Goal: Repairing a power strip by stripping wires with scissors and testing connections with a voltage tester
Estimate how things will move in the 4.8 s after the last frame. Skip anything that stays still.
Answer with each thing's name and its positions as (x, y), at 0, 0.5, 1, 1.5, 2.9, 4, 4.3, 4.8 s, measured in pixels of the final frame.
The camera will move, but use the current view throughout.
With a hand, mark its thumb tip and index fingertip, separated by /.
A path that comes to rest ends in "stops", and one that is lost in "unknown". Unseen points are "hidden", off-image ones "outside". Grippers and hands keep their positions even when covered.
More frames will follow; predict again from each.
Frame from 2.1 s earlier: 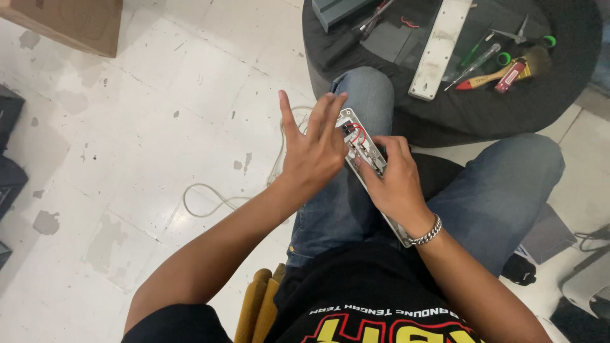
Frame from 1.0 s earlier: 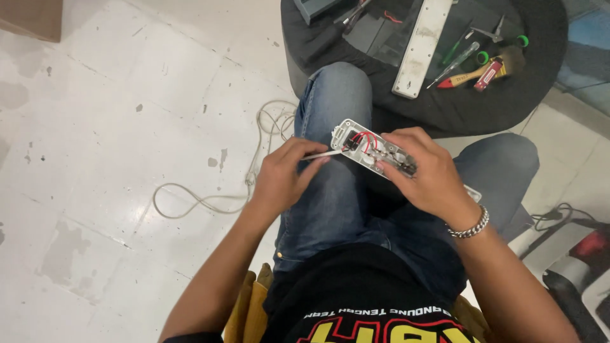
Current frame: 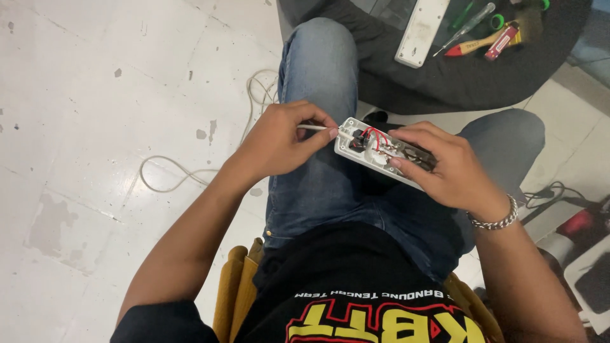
open white power strip: (405, 160) (395, 173) (409, 186) (414, 190) (346, 155) (340, 155) (336, 152) (332, 154)
white power cord: (313, 127) (310, 136) (327, 152) (339, 153) (272, 144) (285, 141) (294, 131) (287, 130)
left hand: (334, 132)/(335, 130) (328, 142)/(326, 138) (343, 158)/(340, 150) (359, 159)/(351, 150) (278, 147)/(283, 139) (285, 142)/(291, 131) (291, 131)/(298, 123) (287, 133)/(291, 121)
right hand: (393, 164)/(391, 134) (393, 173)/(385, 143) (411, 192)/(404, 156) (416, 193)/(408, 159) (333, 157)/(329, 134) (306, 157)/(307, 152) (321, 155)/(318, 147) (301, 157)/(308, 144)

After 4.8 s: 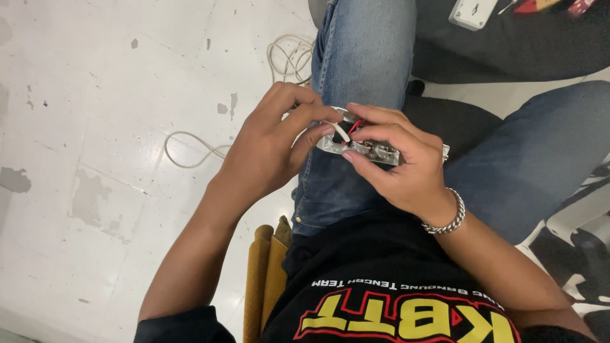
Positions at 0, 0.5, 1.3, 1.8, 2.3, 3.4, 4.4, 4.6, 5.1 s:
open white power strip: (381, 148) (382, 146) (390, 144) (391, 151) (389, 160) (395, 162) (399, 160) stops
white power cord: (332, 124) (325, 130) (341, 128) (347, 128) (338, 128) (341, 132) (329, 129) stops
left hand: (330, 125)/(337, 113) (333, 128)/(321, 120) (340, 121)/(317, 110) (353, 124)/(325, 108) (350, 119)/(312, 106) (347, 122)/(312, 111) (336, 122)/(303, 107) (334, 121)/(302, 108) (340, 120)/(309, 102)
right hand: (344, 151)/(353, 137) (348, 150)/(351, 145) (356, 146)/(360, 142) (357, 144)/(364, 135) (355, 140)/(358, 139) (351, 145)/(359, 130) stops

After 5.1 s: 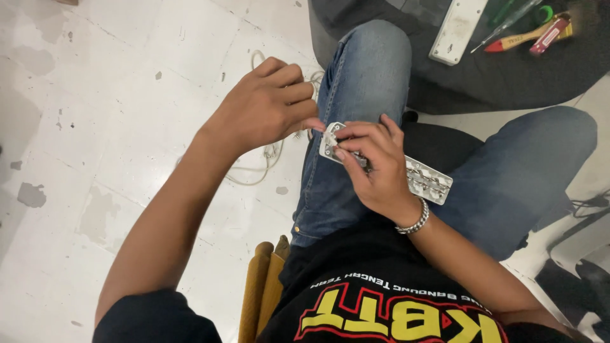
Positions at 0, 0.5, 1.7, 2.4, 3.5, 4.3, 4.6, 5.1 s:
open white power strip: (383, 164) (373, 160) (373, 152) (371, 148) (376, 150) stops
white power cord: (322, 132) (332, 121) (340, 100) (337, 101) (338, 113) (346, 112) (348, 110) (348, 106)
left hand: (328, 127)/(303, 112) (336, 114)/(320, 102) (342, 125)/(329, 109) (355, 150)/(346, 126) (341, 119)/(347, 114) (348, 118)/(355, 109) (350, 115)/(356, 106) (354, 117)/(355, 105)
right hand: (338, 151)/(340, 152) (347, 159)/(356, 142) (355, 133)/(359, 132) (360, 136)/(361, 135) (355, 150)/(359, 139) (355, 141)/(355, 133) stops

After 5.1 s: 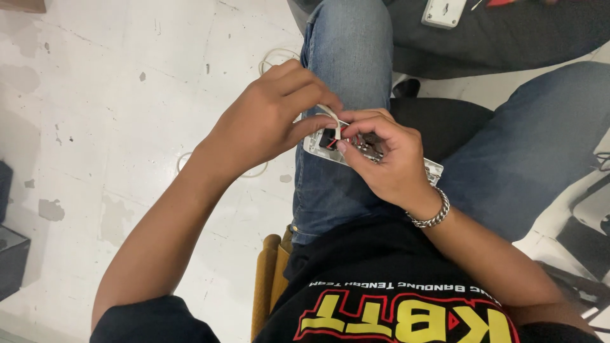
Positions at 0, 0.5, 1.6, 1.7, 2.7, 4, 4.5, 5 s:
open white power strip: (370, 151) (370, 151) (382, 165) (383, 164) (375, 167) (356, 166) stops
white power cord: (328, 111) (324, 119) (315, 137) (315, 135) (322, 142) (318, 140) stops
black and green scissors: hidden hidden outside outside hidden (362, 169) (365, 167) (370, 165)
left hand: (337, 123)/(336, 110) (329, 125)/(324, 114) (325, 144)/(328, 132) (327, 144)/(327, 129) (323, 152)/(328, 137) (313, 143)/(312, 128) (314, 144)/(310, 126) (317, 144)/(305, 123)
right hand: (339, 143)/(345, 138) (341, 141)/(345, 138) outside outside outside (356, 196)/(365, 161) (363, 194)/(367, 159) (369, 190)/(368, 158)

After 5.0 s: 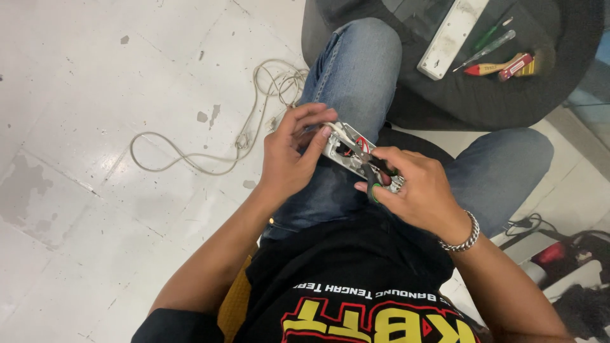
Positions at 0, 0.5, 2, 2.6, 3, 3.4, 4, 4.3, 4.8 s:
open white power strip: (362, 158) (362, 159) (383, 162) (380, 160) (377, 160) (376, 159) (380, 159) stops
black and green scissors: (367, 163) (368, 163) (404, 159) (375, 174) (367, 167) (369, 166) (384, 178) (382, 190) (381, 188)
left hand: (328, 130)/(323, 108) (318, 124)/(325, 112) (326, 130)/(334, 123) (326, 127)/(333, 121) (325, 126)/(330, 121) (324, 126)/(331, 120) (324, 127)/(331, 119) (326, 125)/(333, 119) (342, 146)/(346, 129)
right hand: (361, 186)/(367, 156) (373, 186)/(377, 158) (386, 190)/(394, 155) (369, 197)/(383, 167) (361, 190)/(376, 161) (363, 188)/(376, 162) (375, 210)/(382, 173) (379, 223)/(380, 189) (380, 221)/(379, 187)

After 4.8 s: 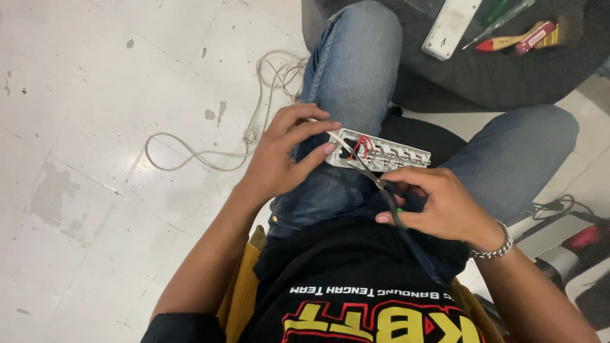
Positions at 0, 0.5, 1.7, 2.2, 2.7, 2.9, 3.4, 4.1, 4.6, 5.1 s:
open white power strip: (378, 153) (384, 156) (360, 169) (365, 139) (383, 146) (385, 143) (386, 144) (398, 141) (398, 137) (393, 134)
white power cord: (326, 130) (329, 122) (317, 105) (408, 67) (431, 99) (453, 91) (465, 46) (473, 49) (456, 50) (456, 43)
black and green scissors: (381, 184) (398, 144) (350, 100) (461, 68) (512, 54) (492, 65) (479, 121) (534, 114) (499, 98) (470, 110)
left hand: (335, 144)/(338, 126) (349, 156)/(337, 153) (301, 141)/(316, 129) (362, 53)/(360, 10) (401, 57)/(425, 42) (398, 64)/(423, 42) (397, 83)/(418, 55) (428, 111)/(432, 60) (423, 102)/(430, 54) (442, 108)/(427, 50)
right hand: (381, 218)/(379, 184) (366, 161)/(383, 131) (321, 127)/(348, 87) (397, 84)/(447, 49) (437, 91)/(470, 59) (436, 100)/(464, 62) (440, 100)/(470, 90) (462, 105)/(513, 88) (445, 110)/(489, 75) (447, 98)/(477, 78)

